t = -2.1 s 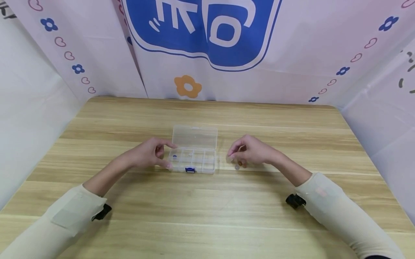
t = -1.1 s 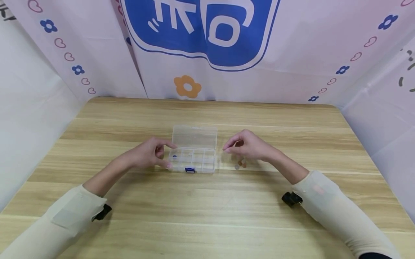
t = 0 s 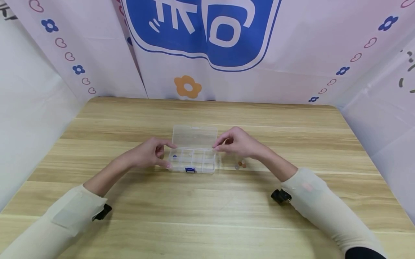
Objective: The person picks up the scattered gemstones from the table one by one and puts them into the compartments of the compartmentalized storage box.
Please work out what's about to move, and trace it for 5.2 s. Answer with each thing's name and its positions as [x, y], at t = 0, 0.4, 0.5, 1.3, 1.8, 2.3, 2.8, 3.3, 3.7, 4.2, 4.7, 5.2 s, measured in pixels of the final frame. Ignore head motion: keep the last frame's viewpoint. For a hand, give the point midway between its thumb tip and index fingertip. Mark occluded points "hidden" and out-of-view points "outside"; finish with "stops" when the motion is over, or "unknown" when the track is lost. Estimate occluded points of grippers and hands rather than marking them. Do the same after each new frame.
pale yellow gemstone: [214, 149] [209, 149] [208, 150] [198, 152] [193, 154] [189, 156] [186, 157] [186, 155] stops
right hand: [209, 149] [204, 150] [203, 150] [194, 154] [188, 155] [184, 157] [181, 158] [180, 157] [194, 154] [214, 152] [227, 154] [236, 161]

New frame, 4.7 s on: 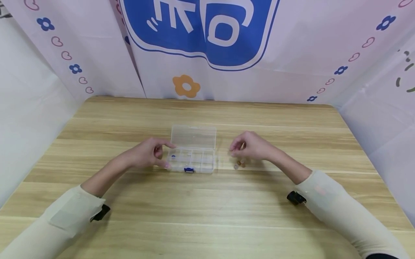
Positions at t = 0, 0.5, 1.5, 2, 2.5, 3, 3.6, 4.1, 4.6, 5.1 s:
cream white gemstone: hidden [240, 159] [240, 158] [236, 154] [235, 154] [233, 153] [231, 152] [229, 151] [223, 150] [215, 151]
right hand: [226, 154] [234, 160] [235, 159] [232, 155] [231, 155] [228, 153] [226, 152] [223, 151] [218, 151] [210, 151]

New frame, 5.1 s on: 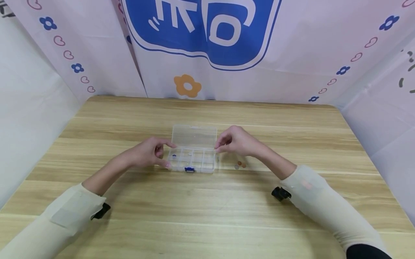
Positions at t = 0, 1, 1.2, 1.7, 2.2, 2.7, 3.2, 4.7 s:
cream white gemstone: [216, 150] [201, 151] [199, 151] [196, 153] stops
reddish brown gemstone: [239, 163] [239, 163] [239, 163] [239, 163] [239, 163] [239, 163] [239, 162] [235, 154]
right hand: [211, 151] [196, 152] [194, 151] [201, 148] [220, 151] [232, 159] [233, 162] [230, 154]

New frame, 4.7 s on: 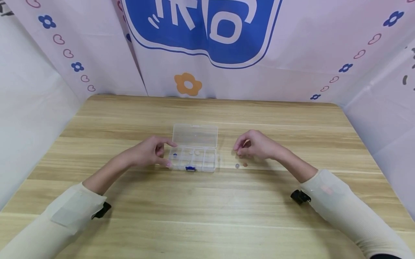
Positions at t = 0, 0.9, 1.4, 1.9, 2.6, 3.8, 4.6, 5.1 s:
reddish brown gemstone: [236, 153] [225, 149] [219, 149] [211, 151] [202, 154] [197, 162] stops
right hand: [231, 153] [220, 149] [214, 150] [207, 151] [198, 155] [215, 152] [235, 160] [240, 166]

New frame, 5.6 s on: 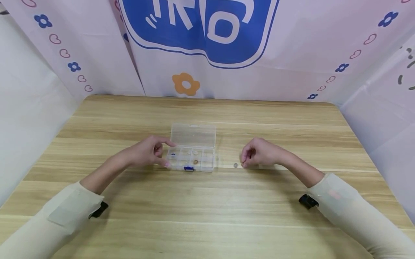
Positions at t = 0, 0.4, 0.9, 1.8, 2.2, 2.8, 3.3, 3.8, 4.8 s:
orange gemstone: [243, 164] [244, 163] [244, 160] [239, 158] [237, 157] [233, 155] [228, 150] [222, 151] [210, 149]
right hand: [238, 165] [239, 164] [240, 161] [235, 158] [233, 158] [227, 155] [222, 152] [217, 152] [205, 150]

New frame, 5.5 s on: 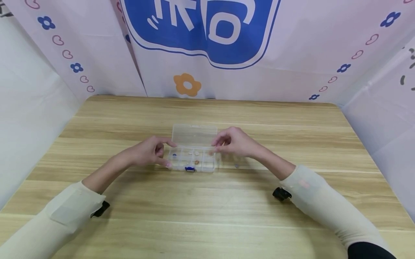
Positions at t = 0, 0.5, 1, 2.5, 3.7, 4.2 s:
grey gemstone: [237, 166] [237, 166] [237, 166] [234, 164] [228, 154] [225, 152]
right hand: [208, 149] [222, 153] [230, 162] [230, 165] [226, 156] [220, 155]

